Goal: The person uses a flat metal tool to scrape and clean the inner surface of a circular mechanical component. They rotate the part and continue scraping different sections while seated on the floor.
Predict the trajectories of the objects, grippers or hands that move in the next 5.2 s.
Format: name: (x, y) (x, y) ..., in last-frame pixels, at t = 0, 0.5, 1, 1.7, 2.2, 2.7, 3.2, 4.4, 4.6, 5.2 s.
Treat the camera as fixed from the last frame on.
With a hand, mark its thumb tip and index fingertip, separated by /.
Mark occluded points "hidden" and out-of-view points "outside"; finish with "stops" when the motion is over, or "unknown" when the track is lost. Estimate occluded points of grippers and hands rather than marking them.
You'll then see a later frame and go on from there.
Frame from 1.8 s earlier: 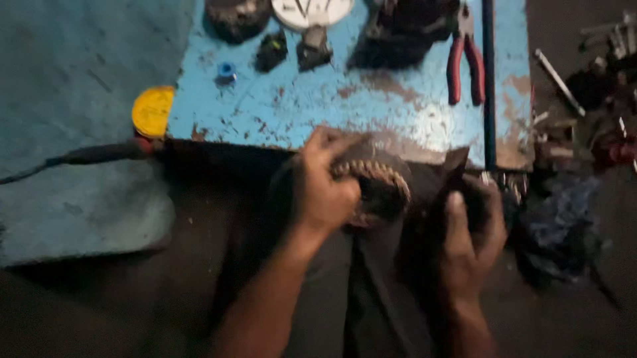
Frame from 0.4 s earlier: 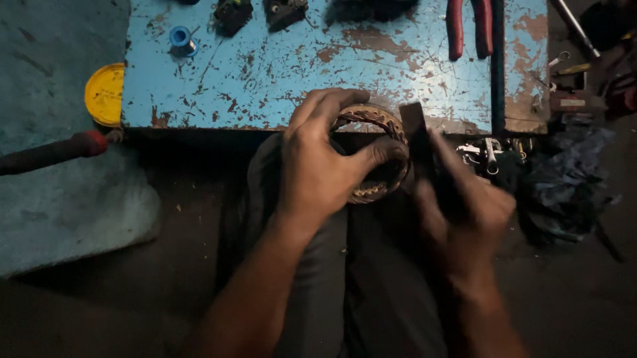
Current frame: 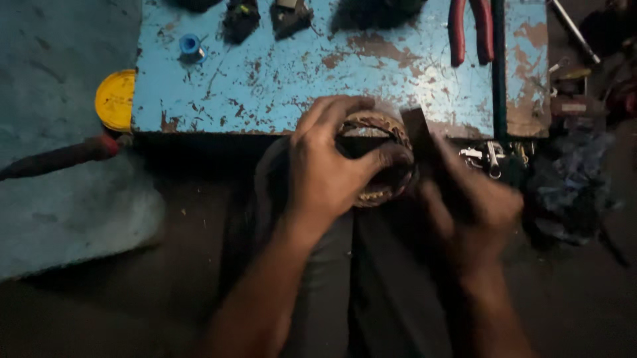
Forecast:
flat dark metal file: (425, 147) (418, 136) (422, 154) (429, 191) (422, 178) (435, 180) (405, 110) (412, 127) (430, 181) (396, 119)
right hand: (422, 177)/(439, 130) (418, 190)/(434, 142) (419, 193)/(438, 145) (423, 226)/(445, 186) (445, 204)/(436, 157) (432, 235)/(453, 193) (428, 194)/(435, 140) (451, 212)/(439, 168) (448, 215)/(435, 165) (437, 193)/(431, 149)

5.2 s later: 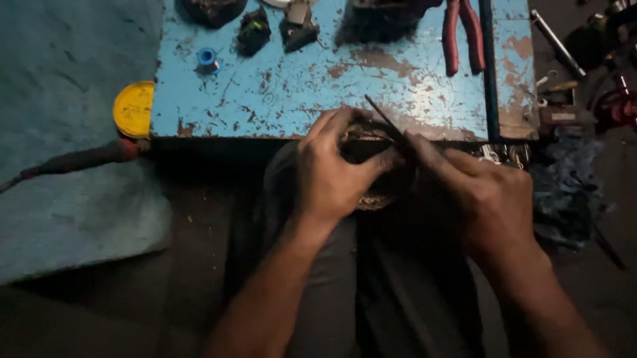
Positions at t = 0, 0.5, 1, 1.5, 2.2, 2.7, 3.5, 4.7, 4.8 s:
flat dark metal file: (392, 126) (418, 153) (426, 158) (411, 134) (436, 174) (413, 145) (402, 138) (420, 138) (454, 150)
left hand: (403, 154)/(374, 118) (401, 158)/(370, 118) (402, 160)/(370, 115) (404, 158)/(373, 113) (408, 153)/(377, 112) (410, 156)/(377, 118) (404, 158)/(379, 122) (402, 161)/(337, 94) (409, 160)/(321, 84)
right hand: (431, 194)/(425, 152) (452, 209)/(435, 159) (447, 198)/(427, 149) (451, 189)/(432, 137) (454, 233)/(453, 185) (436, 203)/(432, 151) (445, 197)/(428, 148) (459, 181)/(432, 135) (498, 202)/(480, 156)

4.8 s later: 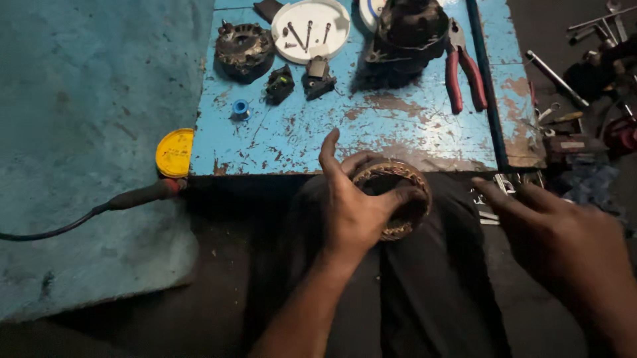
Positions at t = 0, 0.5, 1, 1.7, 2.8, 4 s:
copper-wound stator ring: (391, 199) (386, 202) (383, 202) (385, 198) (384, 187) (363, 68)
flat dark metal file: (458, 179) (393, 168) (389, 169) (421, 189) (452, 214) (417, 84)
left hand: (416, 189)/(334, 130) (400, 192)/(380, 160) (399, 189)/(374, 161) (409, 184)/(374, 156) (396, 155)/(364, 138) (382, 41)/(353, 33)
right hand: (506, 224)/(483, 183) (443, 214)/(419, 173) (438, 217)/(422, 173) (464, 246)/(439, 198) (474, 275)/(468, 211) (419, 125)/(422, 76)

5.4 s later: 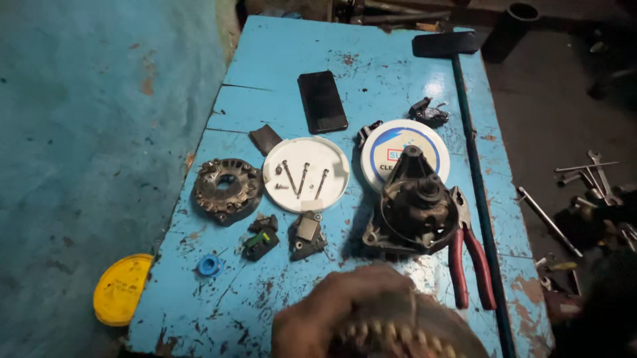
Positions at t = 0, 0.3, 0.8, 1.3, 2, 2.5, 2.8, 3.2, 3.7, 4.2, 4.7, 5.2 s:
copper-wound stator ring: (403, 333) (386, 318) (385, 321) (406, 349) outside outside (411, 349) (410, 346) (416, 345) (409, 344) (415, 342) (418, 346)
flat dark metal file: hidden (478, 305) (446, 319) (450, 297) (447, 304) (428, 299) (450, 310) (449, 307) (457, 289) (453, 291) (445, 274) (437, 276)
left hand: (426, 327)/(407, 266) (425, 313)/(385, 255) (428, 311)/(392, 260) (449, 350)/(421, 288) outside/(442, 310) outside/(440, 307) outside/(430, 295) (455, 355)/(425, 284) (460, 338)/(434, 291) (449, 336)/(426, 290) (454, 333)/(431, 290) (459, 342)/(436, 290)

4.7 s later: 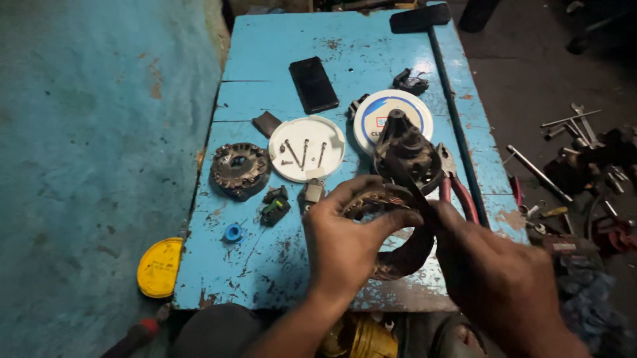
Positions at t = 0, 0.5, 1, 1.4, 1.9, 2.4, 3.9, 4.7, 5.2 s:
copper-wound stator ring: (386, 231) (390, 236) (390, 237) (389, 247) (386, 248) (376, 235) (337, 201) (359, 215) (354, 220)
flat dark metal file: (413, 191) (408, 196) (404, 201) (386, 208) (407, 218) (424, 219) (411, 271) (450, 269) (488, 268)
left hand: (412, 217)/(393, 192) (418, 224)/(399, 193) (417, 232)/(401, 194) (418, 240)/(401, 201) (413, 243)/(397, 203) (406, 226)/(385, 189) (341, 186)/(310, 168) (322, 217)/(332, 199) (352, 192)/(336, 186)
right hand: (448, 253)/(445, 213) (451, 253)/(435, 205) (455, 252)/(435, 206) (449, 256)/(422, 214) (463, 290)/(437, 223) (463, 296)/(444, 225) (398, 292)/(419, 274) unknown

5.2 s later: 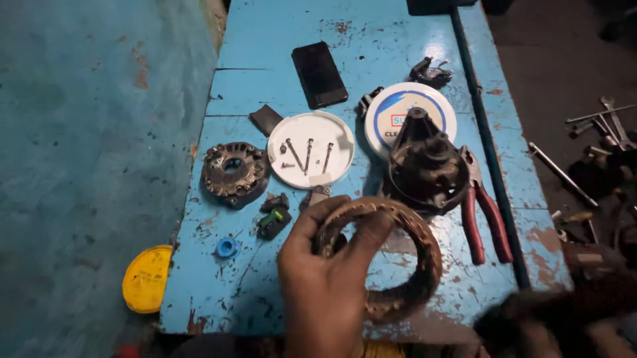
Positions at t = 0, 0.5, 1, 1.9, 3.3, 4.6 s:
copper-wound stator ring: (378, 259) (414, 295) (458, 322) (369, 255) outside (393, 330)
flat dark metal file: (527, 308) (551, 311) (525, 329) (458, 292) (576, 292) hidden
left hand: (377, 228)/(355, 213) (428, 272)/(396, 241) (475, 345)/(456, 293) (401, 278)/(382, 259) outside outside/(414, 338)
right hand: (488, 296)/(511, 276) (478, 319)/(502, 286) (497, 313)/(507, 282) (406, 296)/(431, 265) (517, 296)/(505, 295) (623, 275)/(587, 259)

